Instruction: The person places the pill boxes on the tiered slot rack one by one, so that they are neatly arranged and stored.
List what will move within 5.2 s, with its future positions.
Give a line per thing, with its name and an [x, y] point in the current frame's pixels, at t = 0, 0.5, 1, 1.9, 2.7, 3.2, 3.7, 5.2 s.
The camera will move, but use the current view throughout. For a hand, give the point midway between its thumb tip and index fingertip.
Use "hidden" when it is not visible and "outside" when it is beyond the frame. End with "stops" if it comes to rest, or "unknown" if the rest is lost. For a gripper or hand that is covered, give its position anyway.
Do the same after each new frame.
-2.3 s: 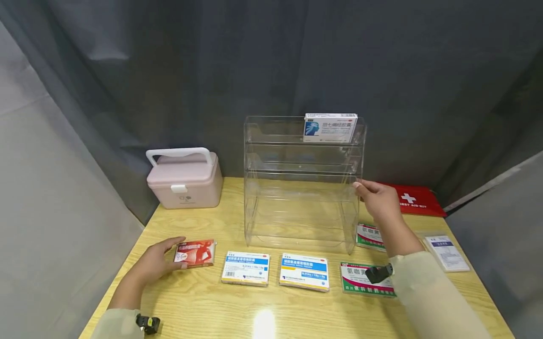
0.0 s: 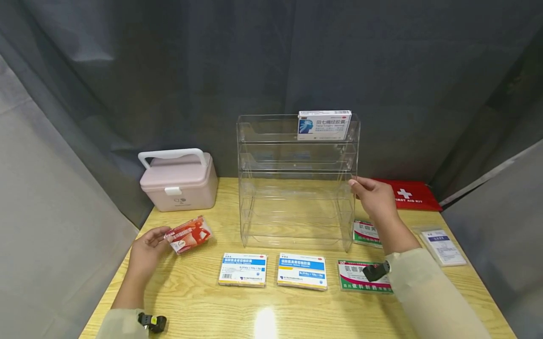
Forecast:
red pill box: [189, 235] [215, 186] [243, 120] [266, 113] [272, 125] stops
left hand: [183, 229] [203, 187] [231, 122] [259, 106] [263, 116] [257, 116] [246, 138] [252, 173]

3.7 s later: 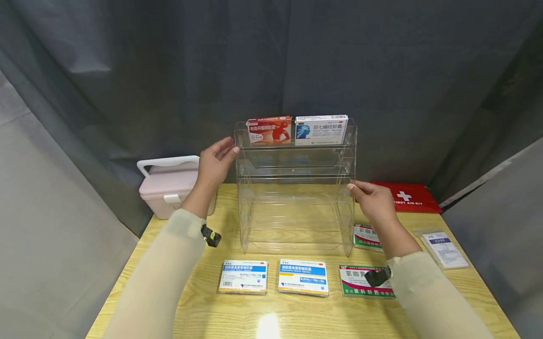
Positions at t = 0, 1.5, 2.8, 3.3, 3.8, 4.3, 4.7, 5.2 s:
green, white and magenta pill box: [369, 237] [369, 237] [378, 238] [378, 238] [384, 226] [376, 187] [303, 163] [277, 156]
left hand: [244, 144] [251, 179] stops
right hand: [356, 182] [355, 182] [393, 232] [396, 239] [407, 223] [405, 184] [336, 162] [306, 151]

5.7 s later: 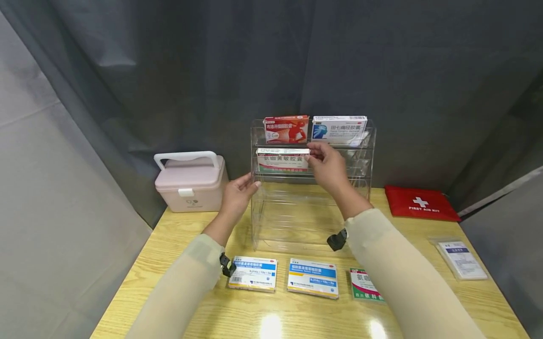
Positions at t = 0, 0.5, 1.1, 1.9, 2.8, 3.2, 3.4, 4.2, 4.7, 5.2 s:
green, white and magenta pill box: [366, 286] [366, 286] [366, 286] [383, 288] [385, 255] [356, 164] [349, 149] [343, 143] [336, 155] [333, 161]
right hand: [313, 152] [316, 156] [374, 245] [400, 286] [409, 243] [386, 164] [379, 148] [373, 139] [366, 147] [362, 157]

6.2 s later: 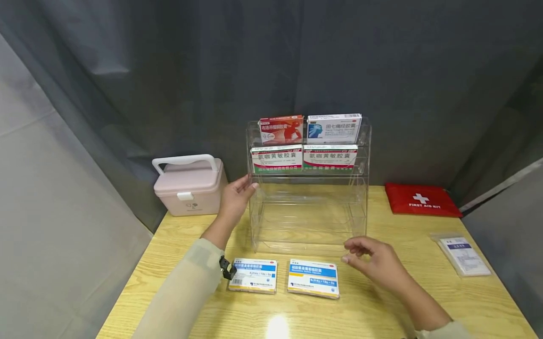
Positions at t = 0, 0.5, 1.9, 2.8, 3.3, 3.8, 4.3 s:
white, blue and yellow pill box: [313, 279] [313, 278] [315, 283] [319, 255] [310, 180] [290, 183] [281, 184]
right hand: [349, 249] [338, 275] [339, 273] [348, 247] [338, 179] [317, 176] [307, 177]

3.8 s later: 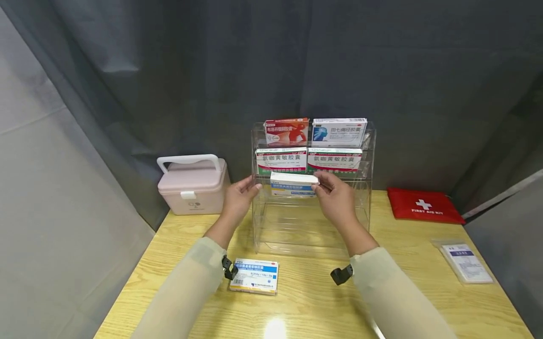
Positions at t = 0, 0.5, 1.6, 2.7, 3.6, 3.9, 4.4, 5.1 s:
white and blue pill box with barcode: [254, 277] [254, 277] [254, 277] [259, 280] [301, 287] [300, 290] [299, 291] [313, 267]
right hand: [320, 179] [311, 180] [294, 266] [285, 275] [323, 287] [322, 288] [321, 282] [338, 250]

